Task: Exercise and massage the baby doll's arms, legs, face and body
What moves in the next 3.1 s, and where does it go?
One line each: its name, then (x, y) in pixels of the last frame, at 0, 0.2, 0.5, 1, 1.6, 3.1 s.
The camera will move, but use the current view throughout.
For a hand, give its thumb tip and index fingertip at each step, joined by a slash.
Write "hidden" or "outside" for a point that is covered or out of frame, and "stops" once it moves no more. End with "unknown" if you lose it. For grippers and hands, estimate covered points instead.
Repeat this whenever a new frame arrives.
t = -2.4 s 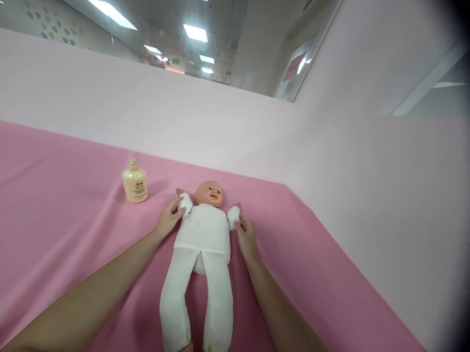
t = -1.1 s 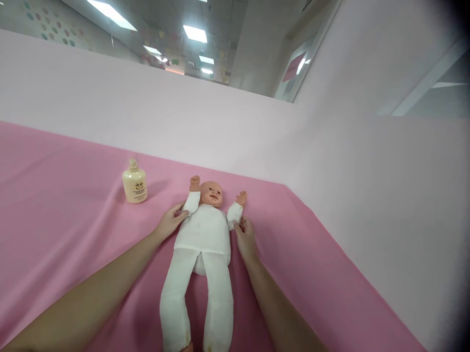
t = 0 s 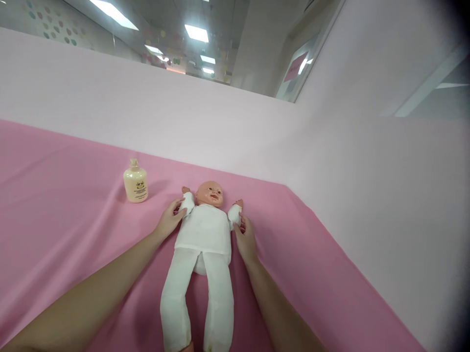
right hand: (234, 222)/(238, 213) (234, 222)/(236, 214) (234, 223)/(238, 213) (234, 228)/(236, 225) (236, 220)/(238, 211) unknown

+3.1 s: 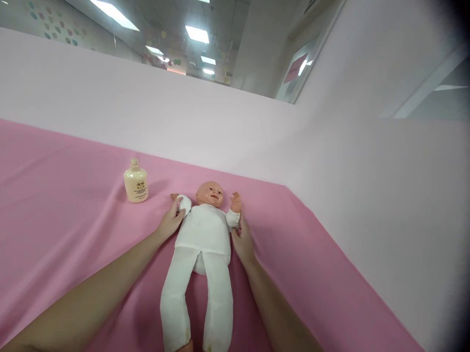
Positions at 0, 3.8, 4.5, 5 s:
left hand: (186, 209)/(183, 198) (174, 196)/(169, 193) (193, 225)/(201, 215) (192, 215)/(187, 205)

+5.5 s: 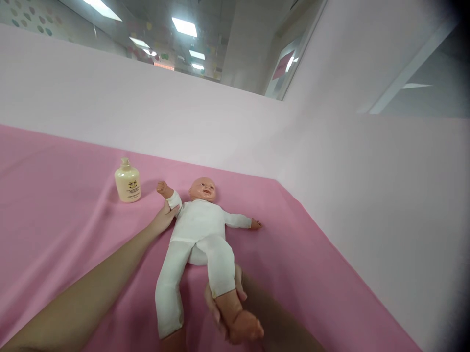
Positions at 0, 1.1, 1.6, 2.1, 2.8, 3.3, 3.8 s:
left hand: (182, 205)/(178, 200) (182, 206)/(181, 201) (183, 209)/(175, 198) (185, 212)/(188, 205) (183, 206)/(181, 202) (183, 204)/(180, 203) (184, 211)/(187, 206)

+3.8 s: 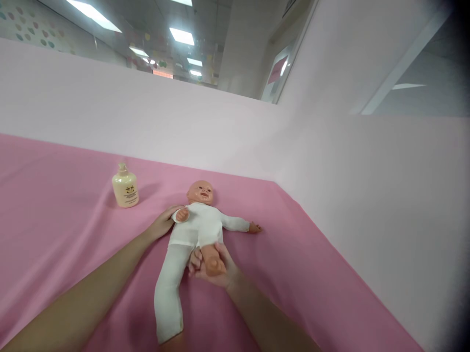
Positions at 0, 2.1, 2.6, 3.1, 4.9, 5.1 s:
left hand: (181, 215)/(185, 209) (180, 210)/(180, 207) (180, 209)/(176, 206) (180, 209)/(180, 206) (175, 209)/(174, 205) (182, 218)/(186, 207)
right hand: (214, 237)/(203, 255) (224, 240)/(210, 262) (216, 310)/(188, 300) (232, 281)/(201, 286) (228, 249)/(207, 268) (218, 232)/(203, 254)

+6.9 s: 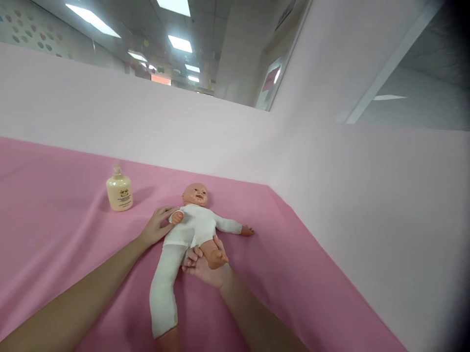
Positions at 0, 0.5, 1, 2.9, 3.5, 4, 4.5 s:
left hand: (176, 221)/(180, 210) (170, 208)/(169, 209) (173, 213)/(172, 207) (176, 215)/(179, 213) (177, 215)/(179, 212) (170, 207)/(170, 206) (166, 207)/(164, 209)
right hand: (215, 230)/(203, 255) (214, 270)/(190, 283) (221, 272)/(198, 289) (224, 269)/(197, 299) (216, 245)/(198, 270) (206, 292)/(188, 307) (215, 245)/(199, 273)

